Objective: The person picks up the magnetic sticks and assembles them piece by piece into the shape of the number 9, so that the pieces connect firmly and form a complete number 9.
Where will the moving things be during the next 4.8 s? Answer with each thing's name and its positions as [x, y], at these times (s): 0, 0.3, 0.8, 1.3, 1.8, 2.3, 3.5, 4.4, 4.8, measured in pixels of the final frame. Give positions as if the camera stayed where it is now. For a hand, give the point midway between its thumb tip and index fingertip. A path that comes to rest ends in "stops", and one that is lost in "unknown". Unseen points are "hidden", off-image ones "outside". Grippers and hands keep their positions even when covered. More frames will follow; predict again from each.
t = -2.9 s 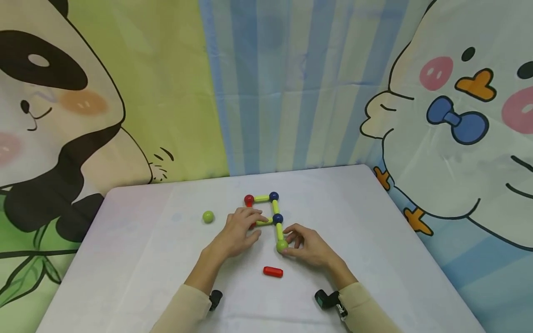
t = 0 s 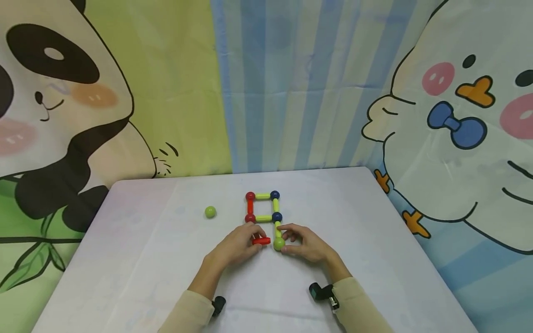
green magnetic ball: [210, 212] [210, 212] [210, 212] [210, 212] [210, 212] [210, 212] [211, 212] [213, 221] [220, 226]
left hand: [261, 244] [264, 246] [265, 247] [262, 248] [251, 240] [237, 234] [215, 212] [214, 220] [220, 226]
right hand: [277, 241] [277, 241] [277, 241] [274, 238] [264, 243] [264, 246] stops

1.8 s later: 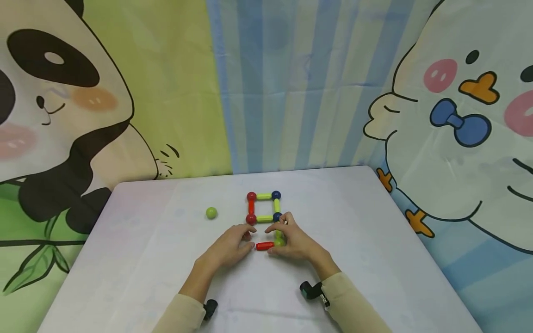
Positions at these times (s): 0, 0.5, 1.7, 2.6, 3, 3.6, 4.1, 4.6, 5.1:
green magnetic ball: [212, 213] [212, 213] [212, 213] [214, 222] [221, 227] [232, 235] [245, 242] [251, 244] [252, 244]
left hand: [252, 241] [238, 235] [216, 213] [215, 221] [221, 226] [233, 233] [246, 241] [252, 243] [253, 244]

